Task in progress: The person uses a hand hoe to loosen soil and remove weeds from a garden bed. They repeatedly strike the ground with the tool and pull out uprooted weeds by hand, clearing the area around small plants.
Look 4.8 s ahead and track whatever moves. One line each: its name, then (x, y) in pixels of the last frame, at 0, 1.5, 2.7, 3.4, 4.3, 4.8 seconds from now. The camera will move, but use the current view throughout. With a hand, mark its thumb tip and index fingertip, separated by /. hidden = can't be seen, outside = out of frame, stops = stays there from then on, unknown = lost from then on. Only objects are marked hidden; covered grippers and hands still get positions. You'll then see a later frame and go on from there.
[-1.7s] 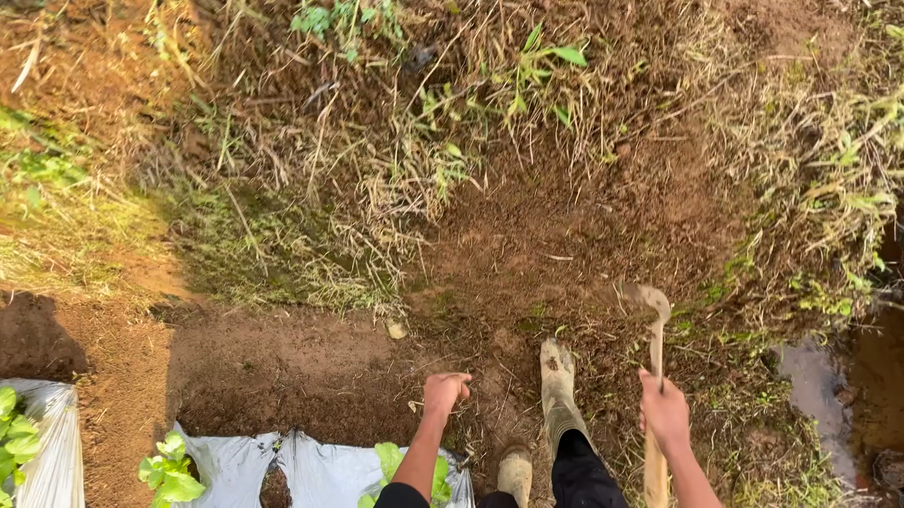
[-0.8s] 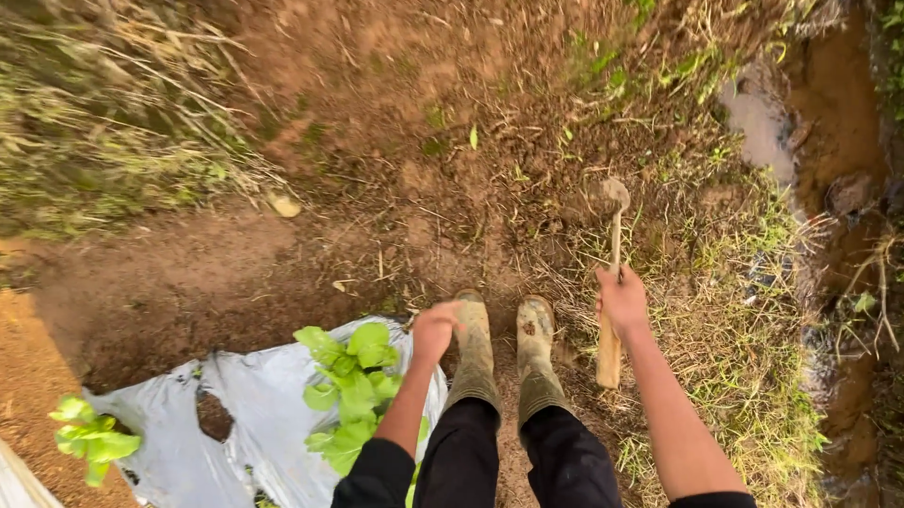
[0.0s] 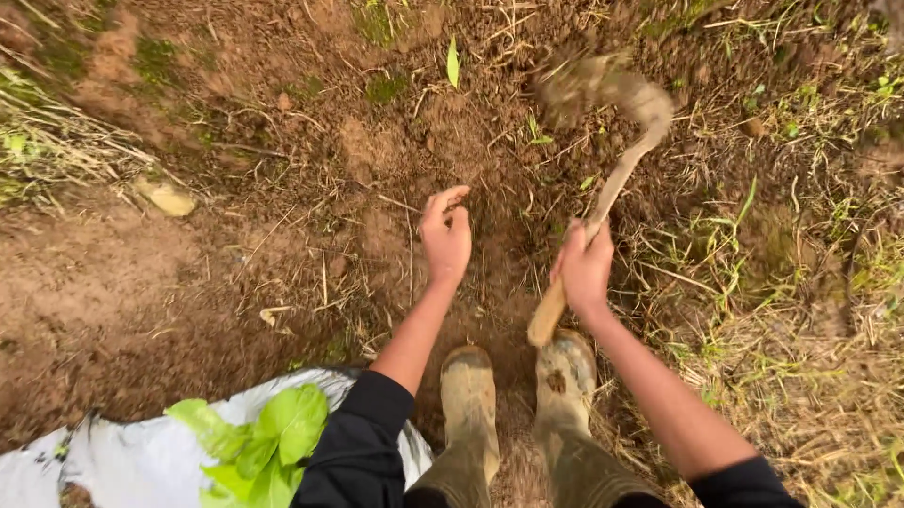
curved hand hoe with wooden handle: (605, 202) (585, 278) (659, 255) (601, 308) (643, 306) (688, 284)
left hand: (460, 208)/(469, 189) (444, 220)/(460, 235) (522, 300)/(526, 284) (566, 254)/(581, 230) (536, 214)/(536, 235) (523, 221)/(510, 243)
right hand: (576, 226)/(569, 224) (577, 316)/(573, 312) (623, 292)/(618, 292) (575, 334)/(573, 339) (610, 327)/(612, 333) (643, 294)/(646, 298)

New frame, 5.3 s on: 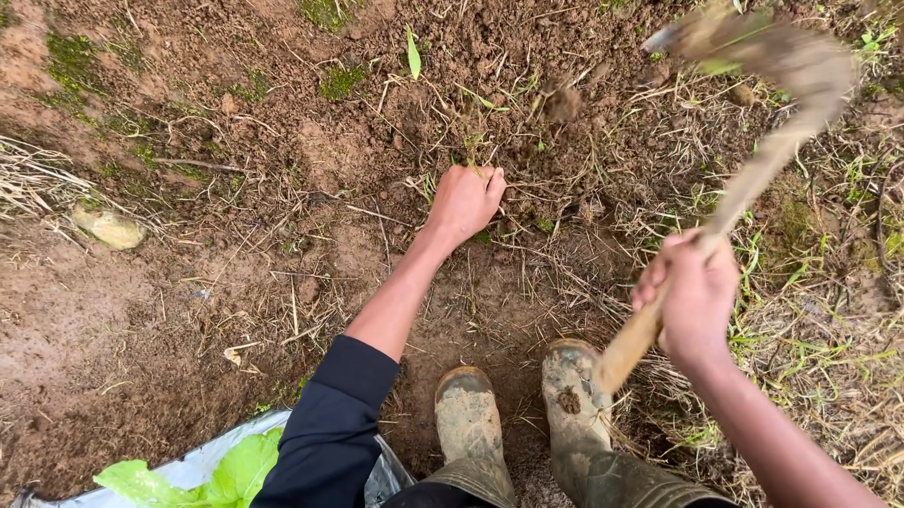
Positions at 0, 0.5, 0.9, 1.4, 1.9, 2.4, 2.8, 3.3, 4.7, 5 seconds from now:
curved hand hoe with wooden handle: (726, 214) (679, 211) (645, 239) (598, 269) (699, 195) (623, 274) (542, 256) (641, 193) (605, 202) (540, 226)
left hand: (499, 185)/(489, 217) (490, 190)/(485, 218) (492, 194)/(481, 222) (497, 188)/(494, 220) (408, 172)/(399, 210) (385, 197)/(383, 209) (320, 198)/(317, 201) (417, 219)/(405, 197) (395, 233)/(395, 238) (380, 251)/(392, 248)
right hand: (672, 240)/(664, 243) (645, 248)/(633, 255) (620, 284)/(613, 286) (579, 310)/(579, 312) (661, 239)/(665, 238) (634, 313)/(636, 326) (550, 292)/(550, 294) (635, 234)/(640, 246) (606, 241)/(613, 254) (542, 266)/(532, 274)

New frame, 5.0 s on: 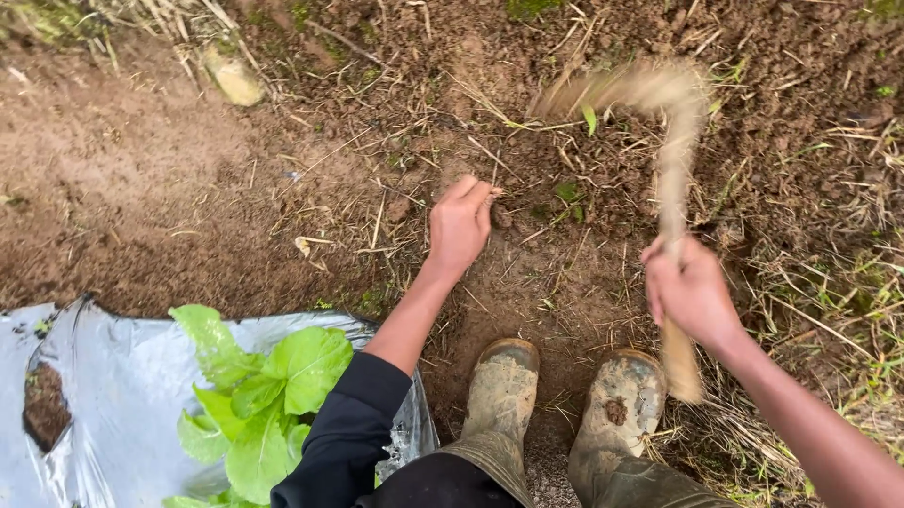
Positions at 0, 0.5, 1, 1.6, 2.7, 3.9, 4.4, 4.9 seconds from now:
curved hand hoe with wooden handle: (672, 226) (651, 273) (652, 273) (719, 224) (695, 249) (694, 277) (806, 314) (705, 303)
left hand: (483, 194)/(496, 196) (505, 205)/(506, 210) (491, 196)/(503, 196) (488, 190)/(495, 175) (564, 100)/(569, 52) (617, 135)/(630, 95) (640, 170)/(651, 125) (645, 200)/(649, 178)
right hand: (655, 268)/(642, 272) (651, 306)/(641, 315) (645, 305)/(645, 317) (706, 281)/(688, 284) (672, 272)/(666, 286) (647, 285)/(645, 280) (735, 323)/(737, 321) (647, 332)/(651, 334)

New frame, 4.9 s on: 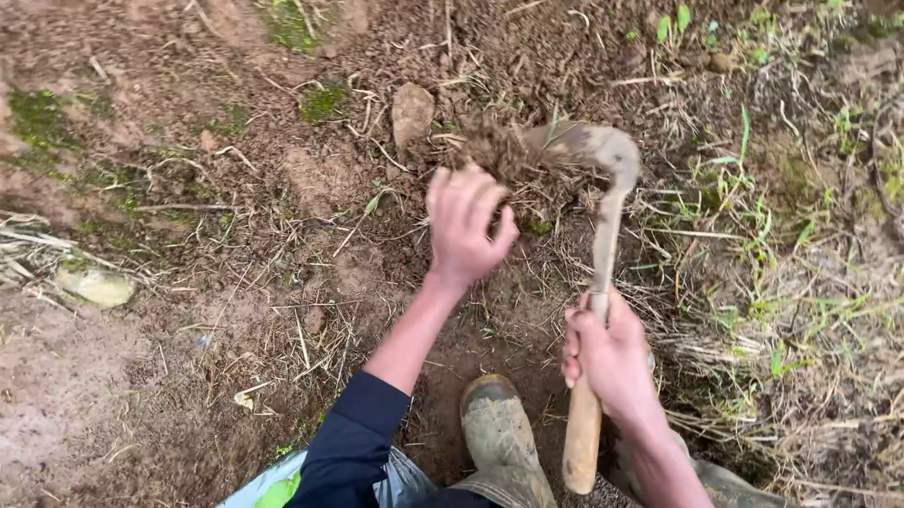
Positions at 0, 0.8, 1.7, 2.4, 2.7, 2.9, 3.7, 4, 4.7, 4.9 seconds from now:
curved hand hoe with wooden handle: (603, 268) (627, 161) (632, 174) (627, 177) (574, 241) (554, 253) (537, 268) (544, 272) (551, 238) (558, 211)
flat brown stone: (411, 113) (411, 113) (411, 113) (411, 113) (411, 113) (479, 126) (497, 144) (499, 145) (474, 88) (472, 9)
clump of soil and dry roots: (506, 162) (478, 183) (478, 183) (478, 183) (478, 183) (490, 161) (505, 183) (508, 186) (487, 126) (485, 53)
left hand: (512, 207)/(504, 189) (486, 196)/(491, 185) (431, 184)/(380, 160) (468, 187)/(413, 159) (472, 173)/(421, 145) (487, 149)/(444, 115) (498, 171)/(469, 142) (500, 174)/(470, 149) (470, 125)/(434, 99) (468, 59)/(426, 16)
right hand: (575, 317)/(576, 318) (599, 206)/(589, 217) (603, 207)/(596, 207) (600, 207)/(592, 203) (547, 271)/(542, 271) (529, 285)/(523, 284) (510, 303)/(515, 302) (517, 304)/(524, 310) (520, 305)/(529, 293) (517, 288)/(534, 267)

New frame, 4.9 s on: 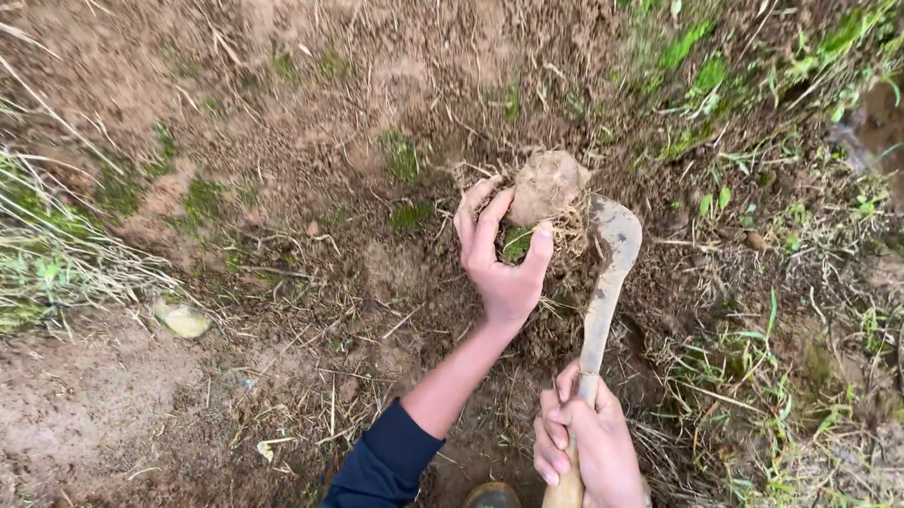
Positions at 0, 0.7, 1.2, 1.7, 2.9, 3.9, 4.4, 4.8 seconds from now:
curved hand hoe with wooden handle: (592, 353) outside outside (708, 79) (636, 226) (695, 303) (709, 278) (687, 295)
right hand: (545, 413)/(564, 398) outside outside (662, 147)/(669, 145) (624, 257)/(620, 275) (675, 325)/(680, 352) (685, 297)/(680, 315) (671, 317)/(678, 337)

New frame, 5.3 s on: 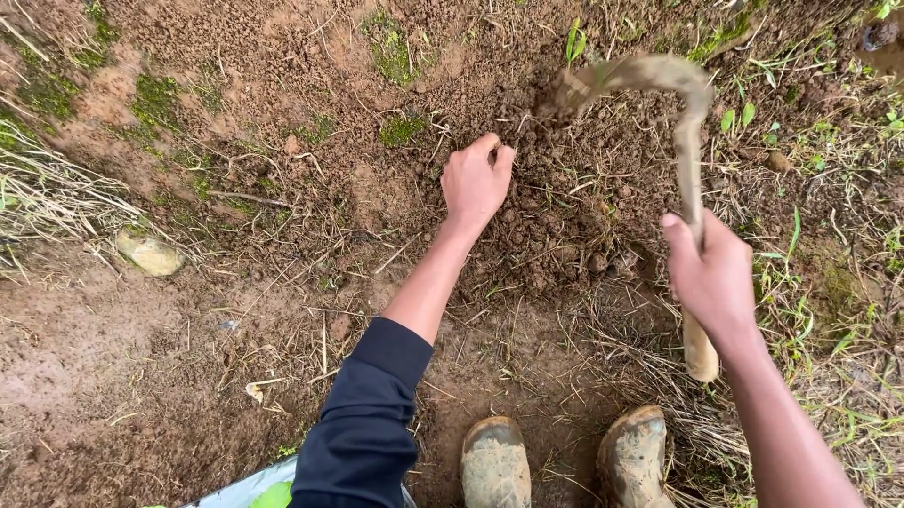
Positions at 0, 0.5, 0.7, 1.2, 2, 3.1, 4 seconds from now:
curved hand hoe with wooden handle: (691, 200) (661, 254) (659, 256) (697, 257) (715, 300) (612, 301) (596, 311)
bunch of green weeds with soil: hidden hidden hidden (574, 213) (579, 211) (557, 204) (562, 218)
left hand: (501, 152)/(510, 171) (503, 149)/(504, 143) (568, 155)/(552, 130) (560, 139)/(561, 109) (557, 266)/(577, 272) (490, 184)/(512, 154) (535, 214)/(531, 190)
right hand: (671, 225)/(662, 235) (646, 278)/(645, 295) (646, 279)/(645, 305) (668, 279)/(666, 320) (686, 313)/(674, 333) (592, 315)/(583, 331) (574, 328)/(565, 336)

